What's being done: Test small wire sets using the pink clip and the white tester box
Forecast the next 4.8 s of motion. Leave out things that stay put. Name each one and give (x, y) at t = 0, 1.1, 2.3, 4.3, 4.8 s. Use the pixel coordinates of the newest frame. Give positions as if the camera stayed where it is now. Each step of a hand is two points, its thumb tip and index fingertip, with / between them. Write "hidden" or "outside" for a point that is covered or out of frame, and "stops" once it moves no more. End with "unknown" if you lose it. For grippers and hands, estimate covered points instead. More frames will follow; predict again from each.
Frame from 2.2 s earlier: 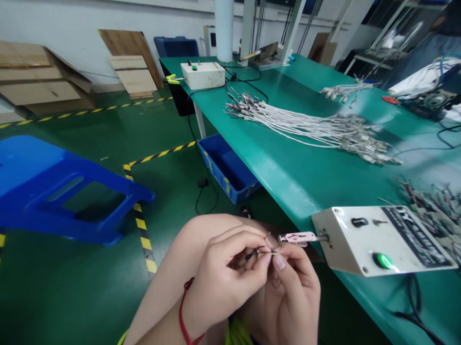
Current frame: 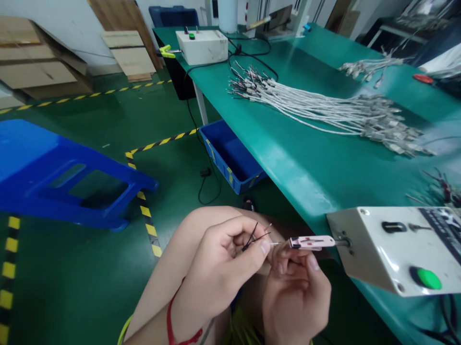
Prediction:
small wire set: (251, 242) (253, 248) (253, 248) (252, 253) (255, 255)
left hand: (269, 238)/(272, 250) (268, 247)/(272, 256) (270, 249)/(270, 256) (274, 254)/(276, 269) (272, 253)/(280, 271)
right hand: (311, 256)/(292, 261) (279, 257)/(272, 255) (277, 253)/(274, 253) unknown

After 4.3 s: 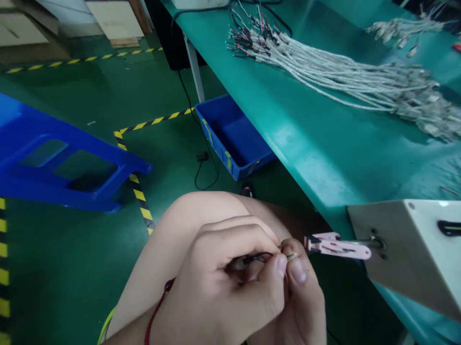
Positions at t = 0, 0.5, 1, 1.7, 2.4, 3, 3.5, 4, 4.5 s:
small wire set: (256, 257) (260, 261) (263, 249) (268, 245) (291, 244) (300, 251) stops
pink clip: (339, 247) (339, 247) (339, 247) (329, 246) stops
left hand: (286, 260)/(291, 284) (284, 260)/(297, 288) (282, 249)/(293, 276) (277, 248)/(291, 265) (289, 244)/(314, 260) (290, 245)/(318, 261) (290, 245)/(321, 261) (292, 244)/(319, 263) (291, 245)/(316, 263)

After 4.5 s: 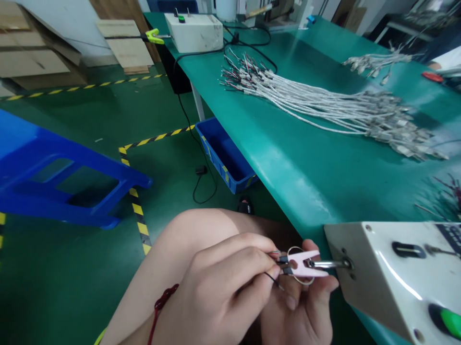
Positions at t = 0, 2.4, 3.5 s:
small wire set: (272, 271) (272, 272) (232, 316)
left hand: (263, 265)/(281, 283) (278, 294)/(280, 288) (238, 344)/outside
right hand: (329, 273)/(302, 247) outside outside

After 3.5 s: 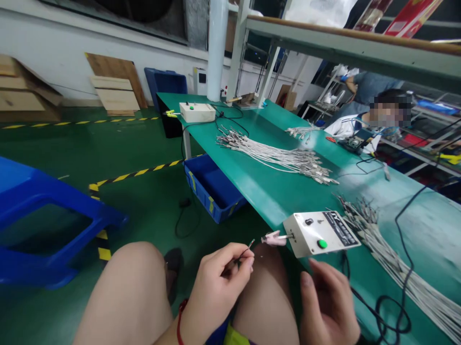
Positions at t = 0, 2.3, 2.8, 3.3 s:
small wire set: (244, 252) hidden hidden (248, 240)

